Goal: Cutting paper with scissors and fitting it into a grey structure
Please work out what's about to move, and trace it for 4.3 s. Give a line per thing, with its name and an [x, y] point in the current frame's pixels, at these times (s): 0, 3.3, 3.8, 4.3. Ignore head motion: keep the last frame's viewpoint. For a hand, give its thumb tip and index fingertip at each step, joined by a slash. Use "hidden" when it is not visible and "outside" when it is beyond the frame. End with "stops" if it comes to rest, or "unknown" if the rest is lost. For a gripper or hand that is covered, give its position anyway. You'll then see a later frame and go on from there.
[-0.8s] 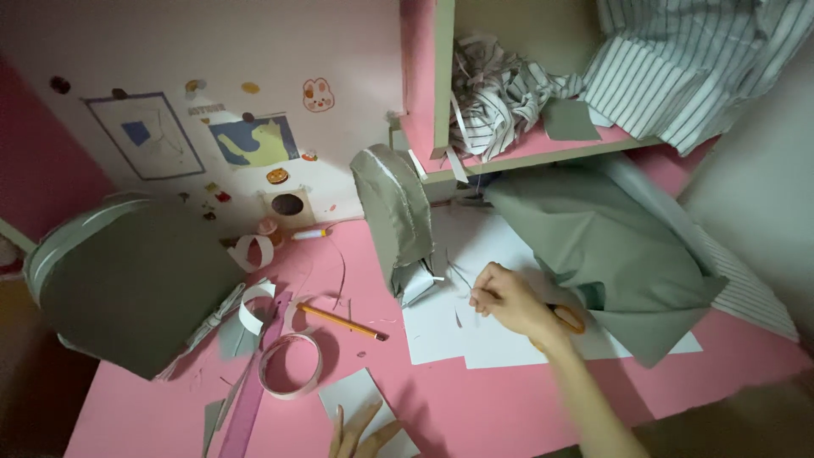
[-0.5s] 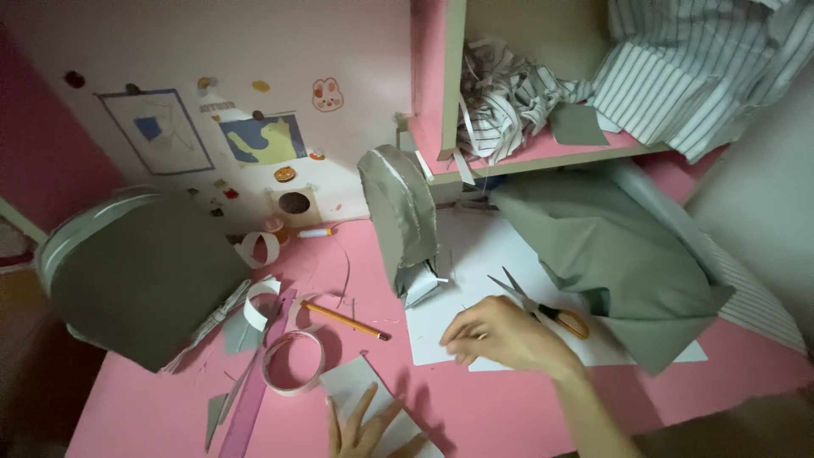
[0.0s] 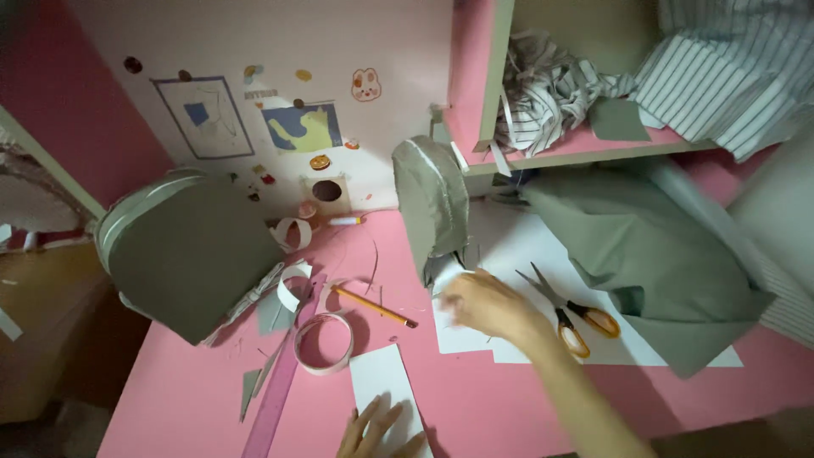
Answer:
right hand: [464, 312]/[457, 323] [367, 297]/[347, 276] [444, 337]/[438, 318] [439, 326]/[440, 326]

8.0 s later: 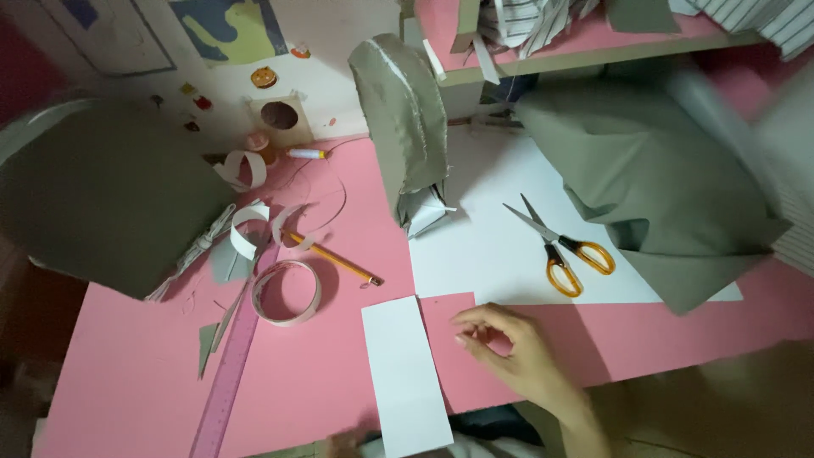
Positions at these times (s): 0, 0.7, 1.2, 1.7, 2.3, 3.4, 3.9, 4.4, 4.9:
grey and white rectangular panel: [406, 375] [495, 332] [489, 185] [459, 174] [447, 168] [427, 162] [412, 132] stops
narrow grey fabric pouch: [403, 131] [403, 131] [403, 131] [403, 114] [397, 106] [398, 90] [400, 49] stops
right hand: [460, 343]/[453, 329] [526, 341]/[498, 319] [501, 188]/[504, 219] [479, 198]/[496, 208] [464, 172]/[462, 188] [438, 161]/[442, 163] [451, 170]/[452, 154] [451, 189]/[451, 182] [560, 142]/[546, 154]

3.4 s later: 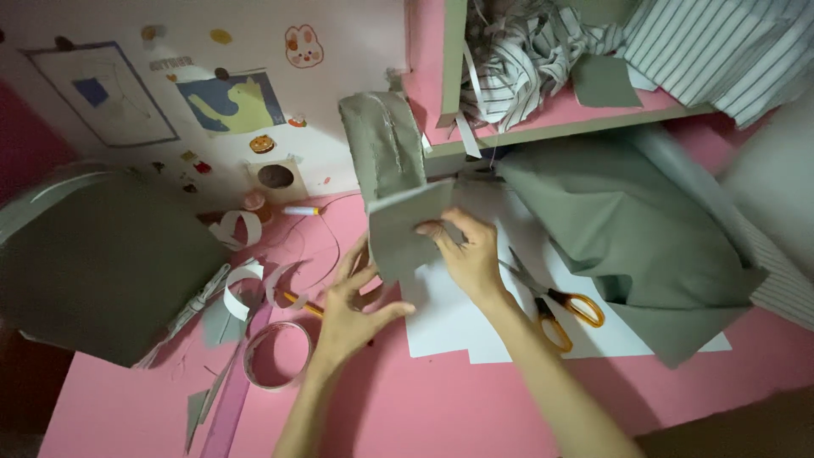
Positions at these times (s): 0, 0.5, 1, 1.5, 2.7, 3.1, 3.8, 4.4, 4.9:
grey and white rectangular panel: [410, 232] [394, 203] [391, 203] [390, 206] [417, 225] [423, 230] [450, 315] [431, 315] [427, 299]
narrow grey fabric pouch: [383, 159] [383, 125] [387, 123] [385, 125] [382, 167] [384, 169] [387, 182] stops
left hand: [412, 301]/[395, 254] [395, 271]/[387, 251] [389, 269]/[380, 250] [389, 270]/[381, 255] [374, 269]/[378, 266] [393, 283]/[391, 259] [371, 295]/[381, 248] [366, 283]/[391, 271] [396, 305]/[396, 267]
right hand: [422, 224]/[425, 225] [434, 231]/[435, 216] [435, 250]/[435, 243] [535, 206]/[522, 217] [427, 225]/[452, 219] [443, 232]/[444, 228] [435, 296]/[433, 294] [425, 283]/[416, 278] [419, 282]/[414, 269]

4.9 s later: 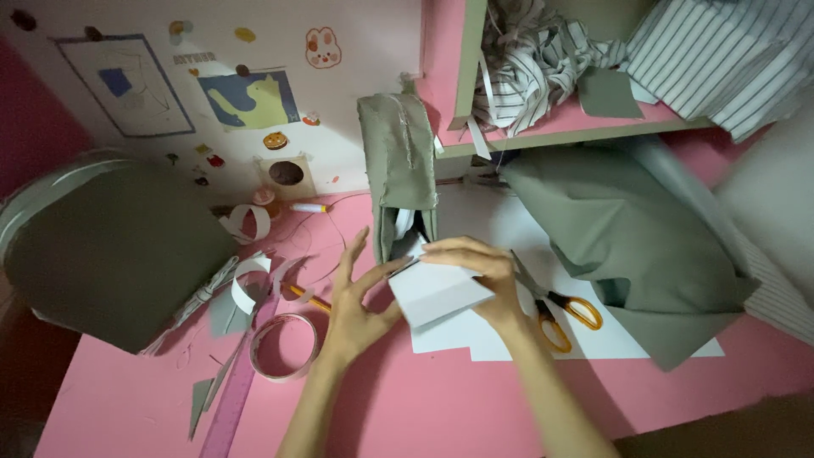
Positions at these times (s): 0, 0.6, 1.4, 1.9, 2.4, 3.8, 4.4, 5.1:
grey and white rectangular panel: [435, 293] [441, 327] [399, 313] [378, 320] [387, 326] [410, 219] stops
narrow grey fabric pouch: [399, 178] [398, 181] [400, 189] [398, 179] [397, 180] [399, 141] [393, 152] [388, 166]
left hand: [403, 298]/[405, 261] [374, 285]/[406, 250] [395, 297]/[414, 277] [383, 269]/[390, 264] [380, 269]/[383, 265] [389, 273]/[395, 265] [400, 276]/[404, 267] [402, 280]/[403, 277]
right hand: [430, 274]/[425, 261] [438, 264]/[421, 250] [440, 268]/[434, 255] [398, 297]/[415, 255] [411, 316]/[395, 271] [413, 263]/[429, 264] [422, 239]/[436, 183] [411, 252]/[408, 205]

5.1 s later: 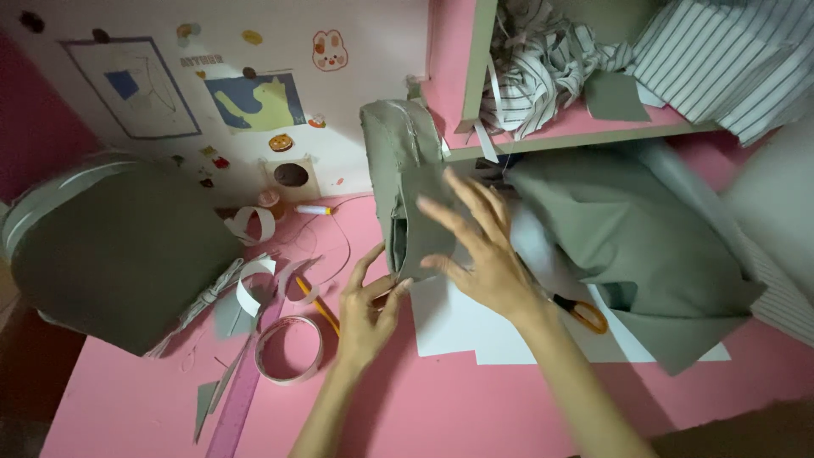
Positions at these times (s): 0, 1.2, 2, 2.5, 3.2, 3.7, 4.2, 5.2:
grey and white rectangular panel: [425, 223] [422, 244] [418, 240] [402, 235] [405, 233] [413, 233] stops
left hand: [409, 282]/[410, 280] [403, 275]/[405, 277] [401, 274]/[407, 283] [381, 266]/[389, 279] [385, 264]/[387, 290] [402, 268]/[404, 276] [397, 268]/[395, 283] [389, 266]/[387, 294]
right hand: [420, 255]/[418, 208] [439, 224]/[432, 216] [427, 204]/[425, 206] [424, 209]/[446, 165] [425, 195]/[431, 198] [432, 195]/[437, 197] [440, 201]/[445, 204] [446, 221]/[458, 204]

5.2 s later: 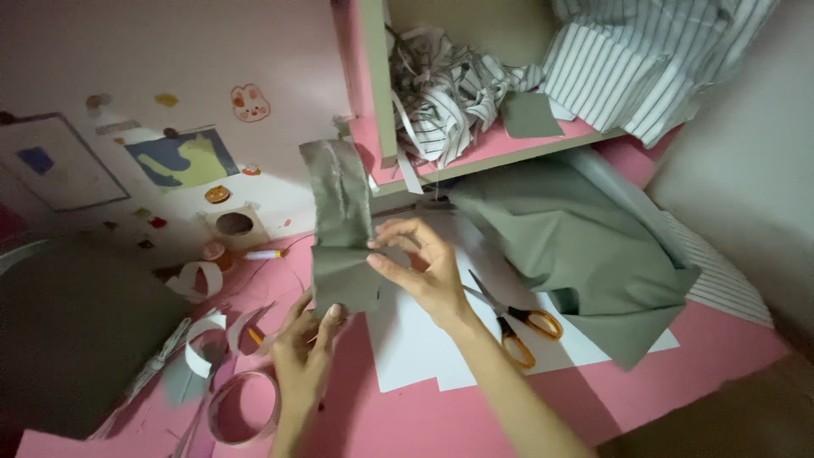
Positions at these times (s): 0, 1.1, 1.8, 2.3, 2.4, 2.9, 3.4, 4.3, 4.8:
grey and white rectangular panel: [346, 280] [383, 274] [385, 267] [365, 267] [384, 259] [413, 316] [388, 340] [370, 270] [366, 303]
narrow grey fabric pouch: [338, 206] [340, 219] [343, 215] [339, 202] [341, 214] [336, 213] [342, 222] [336, 212] [338, 216]
left hand: [332, 309]/[335, 337] [347, 318]/[339, 294] [351, 322]/[341, 307] [343, 316]/[336, 308] [347, 319]/[336, 306] [328, 329]/[344, 313] [325, 331]/[343, 308] [345, 321]/[347, 312] [337, 330]/[351, 312]
right hand: [373, 261]/[383, 243] [404, 300]/[391, 221] [403, 253]/[414, 210] [375, 303]/[386, 228] [381, 289]/[391, 232] [445, 320]/[412, 303] [432, 331]/[387, 341] [382, 283]/[388, 285] [368, 296]/[375, 305]

